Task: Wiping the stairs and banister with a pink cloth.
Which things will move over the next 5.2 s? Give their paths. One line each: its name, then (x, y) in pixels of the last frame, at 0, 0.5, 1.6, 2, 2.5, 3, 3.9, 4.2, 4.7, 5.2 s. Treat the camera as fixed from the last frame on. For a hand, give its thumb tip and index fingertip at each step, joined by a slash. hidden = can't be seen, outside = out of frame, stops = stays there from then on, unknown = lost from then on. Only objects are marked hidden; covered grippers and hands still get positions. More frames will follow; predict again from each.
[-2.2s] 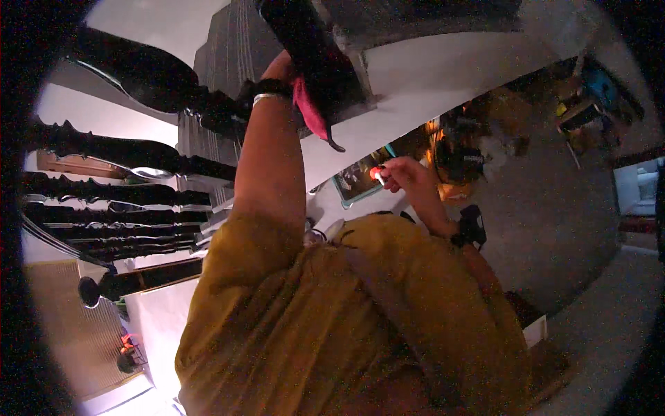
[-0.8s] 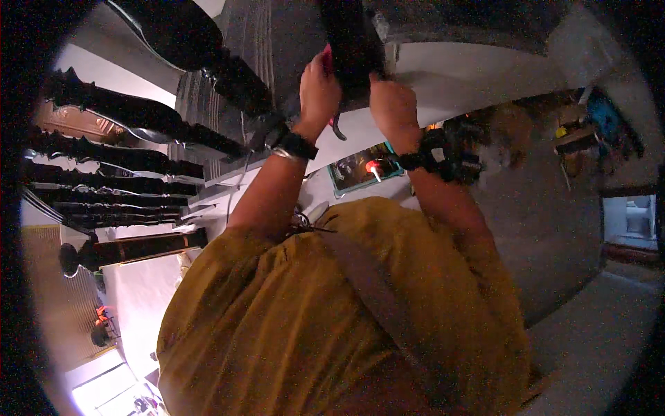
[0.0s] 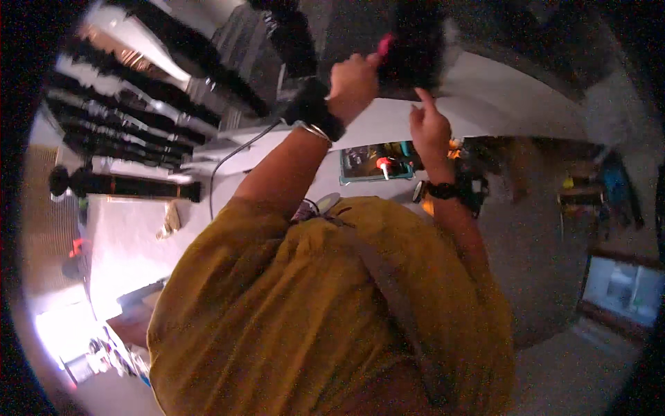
pink cloth: (384, 46) (335, 117) (301, 89) (316, 46) (230, 76) (309, 26) (279, 149) (274, 108) (241, 120) (244, 86)
left hand: (366, 72)/(370, 65) (347, 151)/(351, 143) (197, 201)/(201, 195) (191, 191)/(194, 186) (192, 184)/(195, 180) (205, 182)/(208, 178) (196, 177)/(201, 173) (191, 176)/(196, 172) (190, 178)/(196, 174) (185, 181)/(190, 176)
right hand: (410, 111)/(414, 95) (345, 144)/(346, 122) (294, 87)/(305, 70) (309, 48)/(322, 36) (236, 79)/(232, 76) (303, 35)/(301, 24) (275, 144)/(280, 141) (287, 94)/(297, 88) (240, 136)/(240, 123) (237, 96)/(245, 83)

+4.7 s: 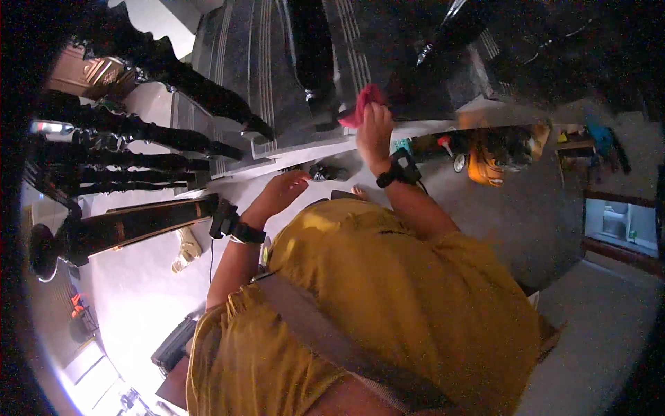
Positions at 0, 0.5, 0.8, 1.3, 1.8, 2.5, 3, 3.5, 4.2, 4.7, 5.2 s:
pink cloth: (364, 105) (346, 63) (355, 28) (346, 95) (417, 121) (362, 71) (369, 57) (380, 112) (412, 111) (391, 139) (315, 180)
left hand: (304, 188)/(306, 181) (288, 194)/(290, 185) (272, 224)/(273, 216) (288, 216)/(289, 207) (304, 197)/(306, 189) (323, 186)/(324, 179) (302, 207)/(304, 199) (291, 229)/(294, 221) (291, 214)/(294, 207) (195, 138)/(165, 127) (222, 87)/(212, 77)
right hand: (361, 125)/(366, 110) (334, 75)/(348, 59) (325, 44)/(350, 31) (334, 99)/(332, 86) (417, 123)/(413, 110) (358, 82)/(360, 61) (343, 72)/(371, 58) (393, 126)/(394, 113) (419, 79)/(426, 75) (387, 141)/(388, 134) (316, 171)/(317, 163)

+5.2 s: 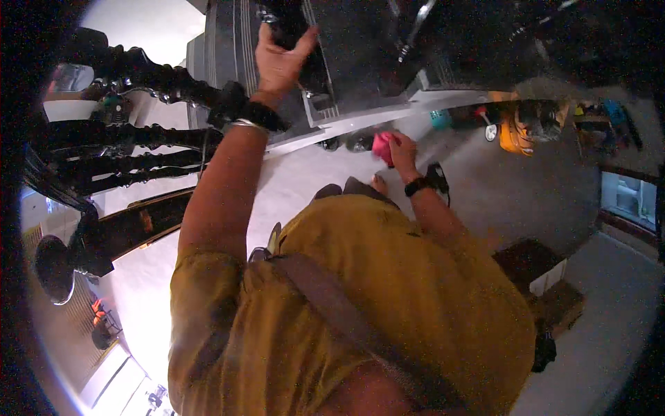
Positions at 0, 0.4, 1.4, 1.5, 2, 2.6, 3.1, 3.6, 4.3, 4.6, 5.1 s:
pink cloth: (383, 147) (341, 94) (353, 96) (358, 107) (396, 103) (400, 110) (383, 116) (389, 106) (386, 116) (390, 120) (411, 111)
left hand: (315, 34)/(295, 23) (314, 36)/(288, 23) (300, 37)/(278, 27) (301, 36)/(278, 27) (298, 35)/(274, 23) (293, 36)/(270, 26) (293, 35)/(269, 24) (296, 36)/(275, 27) (296, 37)/(272, 27) (293, 34)/(270, 25) (288, 38)/(264, 29)
right hand: (384, 137)/(384, 129) (342, 111)/(341, 97) (349, 117)/(352, 105) (360, 123)/(363, 112) (390, 105)/(396, 103) (397, 108)/(389, 101) (382, 93)/(391, 82) (383, 113)/(399, 93) (382, 98)/(384, 88) (380, 101)/(382, 97) (392, 111)/(392, 90)

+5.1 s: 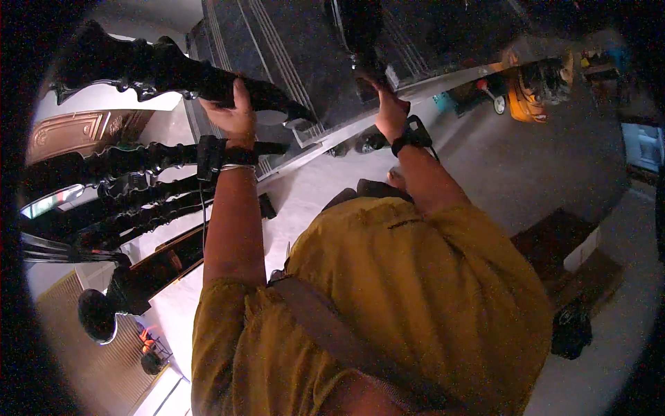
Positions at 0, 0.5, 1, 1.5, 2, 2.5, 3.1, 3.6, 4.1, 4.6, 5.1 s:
pink cloth: (401, 106) (402, 137) (372, 109) (335, 82) (366, 110) (356, 111) (342, 126) (294, 153) (335, 134) (315, 176) (273, 96)
left hand: (235, 81)/(212, 80) (238, 78)/(213, 77) (239, 80)/(213, 78) (246, 77)/(219, 74) (249, 76)/(220, 72) (245, 75)/(217, 67) (249, 75)/(217, 66) (249, 75)/(218, 64) (256, 72)/(220, 58) (320, 188)/(323, 171) (281, 108)/(283, 102)
right hand: (381, 110)/(376, 89) (405, 133)/(402, 121) (358, 113)/(364, 110) (323, 100)/(333, 76) (367, 125)/(360, 109) (348, 121)/(344, 110) (317, 140)/(313, 134) (293, 162)/(288, 159) (353, 138)/(347, 130) (316, 189)/(309, 167) (352, 181)/(350, 178)

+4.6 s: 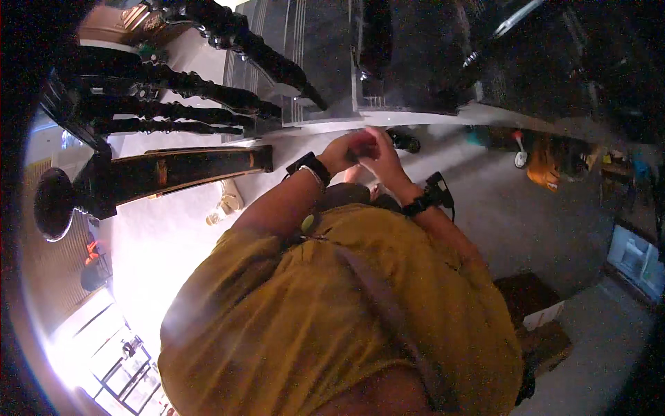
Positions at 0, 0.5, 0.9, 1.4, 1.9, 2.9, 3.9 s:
pink cloth: (364, 144) (341, 55) (346, 80) (378, 156) (408, 44) (396, 147) (161, 33)
left hand: (365, 157)/(373, 143) (344, 69)/(347, 64) (349, 95)/(345, 87) (374, 158)/(379, 149) (336, 159)/(346, 151) (329, 160)/(336, 153) unknown
right hand: (360, 157)/(363, 133) (389, 165)/(388, 162) (389, 173)/(385, 171) (374, 158)/(381, 143) (394, 55)/(404, 50) (380, 146)/(384, 140) unknown

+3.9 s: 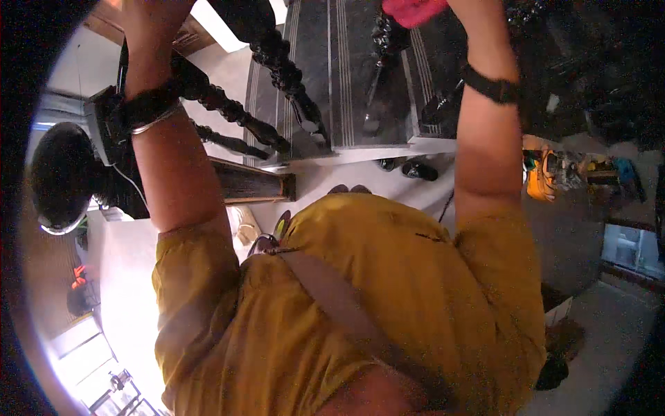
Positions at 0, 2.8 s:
pink cloth: (414, 10) (376, 159)
right hand: outside (372, 150)/(374, 149)

